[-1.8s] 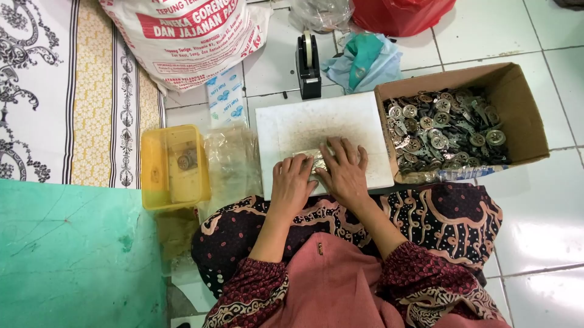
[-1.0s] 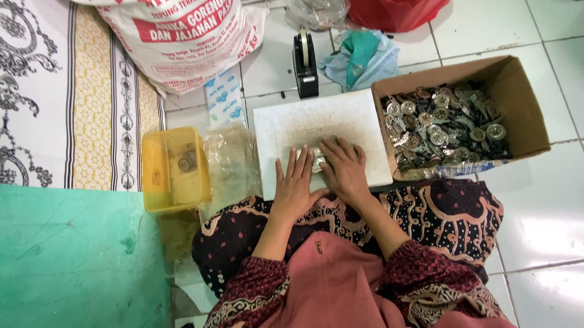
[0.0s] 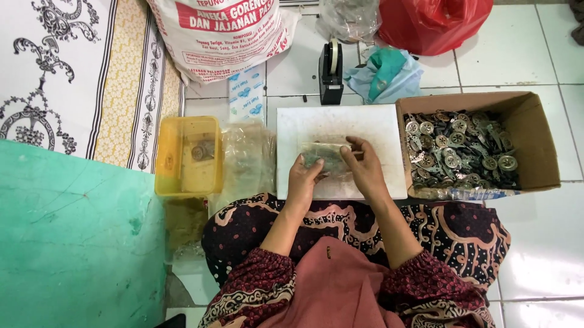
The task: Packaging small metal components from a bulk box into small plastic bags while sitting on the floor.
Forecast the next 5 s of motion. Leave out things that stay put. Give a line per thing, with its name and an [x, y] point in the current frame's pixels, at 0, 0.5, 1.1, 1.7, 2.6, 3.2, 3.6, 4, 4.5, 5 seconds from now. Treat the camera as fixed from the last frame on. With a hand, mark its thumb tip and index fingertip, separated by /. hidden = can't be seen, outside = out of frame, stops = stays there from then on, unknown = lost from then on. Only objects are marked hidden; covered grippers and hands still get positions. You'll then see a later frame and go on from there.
small clear plastic bag filled with metal parts: [326, 159] [323, 159] [182, 162] [199, 163] [202, 166] [202, 166] [202, 166] [202, 166] hidden hidden
small empty clear plastic bag: hidden hidden hidden hidden [322, 177] [348, 184] [354, 184] [369, 165] stops
left hand: [321, 162]/[318, 151] [312, 161]/[306, 150] [174, 170]/[159, 158] [195, 178]/[187, 168] [271, 154]/[272, 147] [357, 177]/[355, 175] [362, 175]/[356, 175] [386, 156]/[387, 162] [441, 162]/[455, 135] [420, 163]/[424, 157]
right hand: [340, 147]/[347, 140] [328, 160]/[330, 157] [198, 163]/[199, 147] [220, 152]/[216, 144] [333, 165]/[330, 163] [347, 181]/[351, 183] [353, 176]/[357, 178] [424, 146]/[422, 139] [456, 136]/[453, 116] [460, 172]/[463, 169]

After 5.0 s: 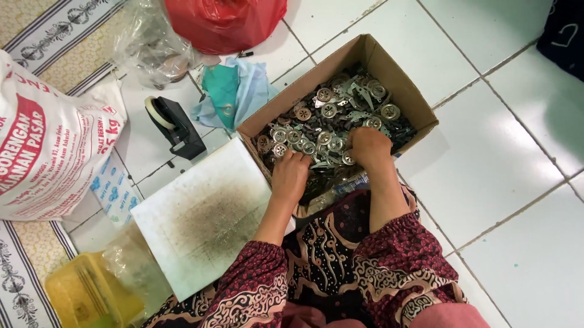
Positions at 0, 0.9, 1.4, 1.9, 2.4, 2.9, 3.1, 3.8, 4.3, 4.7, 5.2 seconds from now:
bunch of small black components: hidden hidden hidden hidden hidden hidden hidden [298, 145] [245, 192] [201, 221] [201, 225]
left hand: [306, 169]/[306, 161] [297, 165]/[299, 157] [294, 161]/[299, 155] [291, 161]/[298, 156] [290, 159]/[297, 154] [284, 159]/[294, 151] [284, 160]/[292, 150] [281, 156]/[282, 138] [244, 199]/[239, 180] [181, 232]/[173, 210] [197, 274]/[167, 228]
right hand: [349, 153]/[352, 146] [335, 137]/[336, 128] [321, 135]/[311, 118] [327, 144]/[319, 142] [311, 166]/[302, 147] [314, 151]/[309, 142] [323, 126]/[318, 122] [301, 143]/[302, 130] [242, 189]/[230, 187] [206, 214]/[191, 204] [210, 222]/[193, 218]

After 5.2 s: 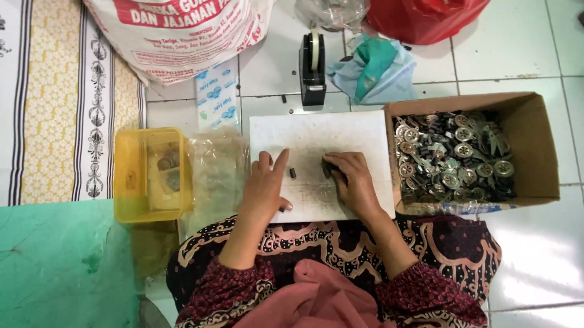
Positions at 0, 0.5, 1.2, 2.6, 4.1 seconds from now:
bunch of small black components: [324, 168] [304, 170] [305, 170] [316, 168] [320, 168]
left hand: [289, 208]/[285, 152] [251, 161]/[246, 138] [299, 184]/[303, 156] [310, 176]/[315, 156] [421, 150]/[433, 142]
right hand: [333, 170]/[324, 158] [256, 226]/[243, 222] [324, 172]/[326, 161] [348, 187]/[347, 183] [437, 170]/[437, 159]

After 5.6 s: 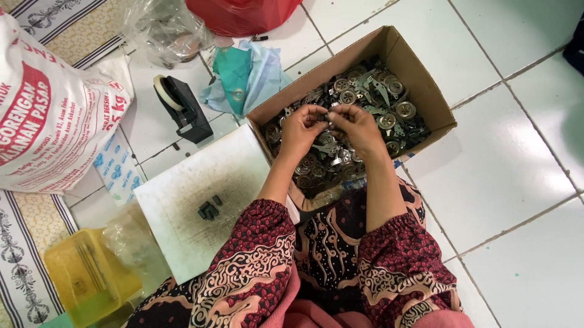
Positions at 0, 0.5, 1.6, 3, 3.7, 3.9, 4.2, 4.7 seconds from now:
left hand: [326, 121]/[327, 110] [280, 173]/[279, 158] [181, 214]/[180, 195] [209, 224]/[202, 202] [328, 164]/[328, 148] [327, 171]/[318, 166] [323, 180]/[314, 180] [315, 180]/[312, 176]
right hand: [331, 115]/[335, 110] [331, 130]/[330, 127] [193, 210]/[173, 201] [296, 154]/[289, 139] [343, 129]/[334, 118] [366, 134]/[365, 129] [378, 139]/[379, 138] [328, 149]/[331, 132]

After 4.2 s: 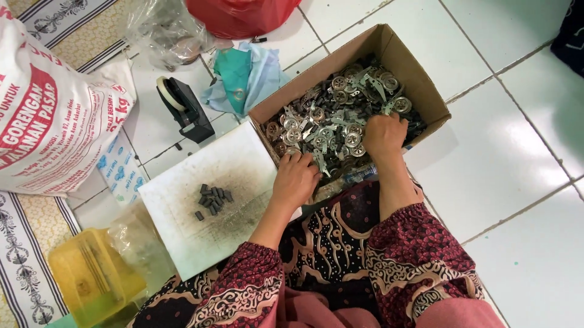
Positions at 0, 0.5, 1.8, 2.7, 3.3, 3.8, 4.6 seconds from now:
left hand: [322, 174]/[313, 174] [314, 173]/[311, 170] [312, 173]/[312, 169] [314, 172]/[313, 165] [315, 171]/[313, 161] [316, 172]/[315, 160] [315, 168]/[319, 159]
right hand: [373, 134]/[374, 133] [325, 143]/[328, 127] [337, 149]/[329, 143] [327, 136]/[326, 127] [343, 111]/[334, 108] [326, 114]/[327, 114] [321, 126]/[323, 122]

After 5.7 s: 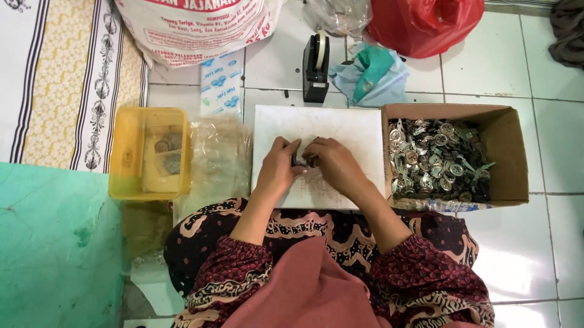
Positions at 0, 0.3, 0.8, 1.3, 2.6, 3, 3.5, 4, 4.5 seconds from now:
bunch of small black components: [305, 160] [313, 155] [316, 155] [322, 155] [335, 152] stops
left hand: [308, 170]/[297, 141] [304, 160]/[300, 139] [307, 166]/[306, 139] [309, 157]/[315, 146] [411, 179]/[414, 176] [419, 169]/[420, 166] [441, 145]/[441, 145] [441, 141]/[445, 137] [441, 143]/[448, 136]
right hand: [314, 160]/[306, 158] [332, 148]/[321, 138] [334, 148]/[321, 142] [342, 152]/[333, 142] [431, 162]/[432, 158] [419, 154]/[419, 150] [425, 154]/[425, 154] [453, 147]/[446, 146] [414, 180]/[417, 173]

